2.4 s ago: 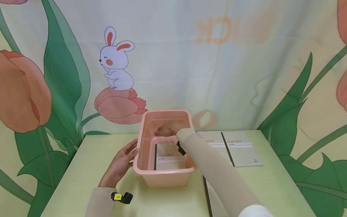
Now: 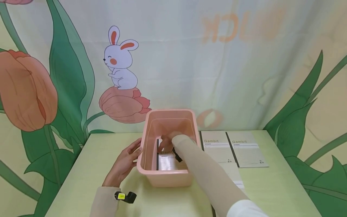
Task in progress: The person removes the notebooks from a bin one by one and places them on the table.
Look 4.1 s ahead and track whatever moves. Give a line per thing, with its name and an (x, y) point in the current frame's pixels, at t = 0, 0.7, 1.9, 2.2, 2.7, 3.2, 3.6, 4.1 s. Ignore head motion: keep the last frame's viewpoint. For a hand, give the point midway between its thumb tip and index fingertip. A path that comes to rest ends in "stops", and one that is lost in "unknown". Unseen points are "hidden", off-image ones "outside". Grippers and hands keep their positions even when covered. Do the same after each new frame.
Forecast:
white Gambit notebook with dark spine: (172, 157) (171, 154) (175, 113) (201, 107) (251, 135) (265, 169) (265, 178) (262, 184)
right hand: (157, 141) (151, 136) (156, 98) (184, 93) (226, 117) (235, 143) (235, 151) (231, 155)

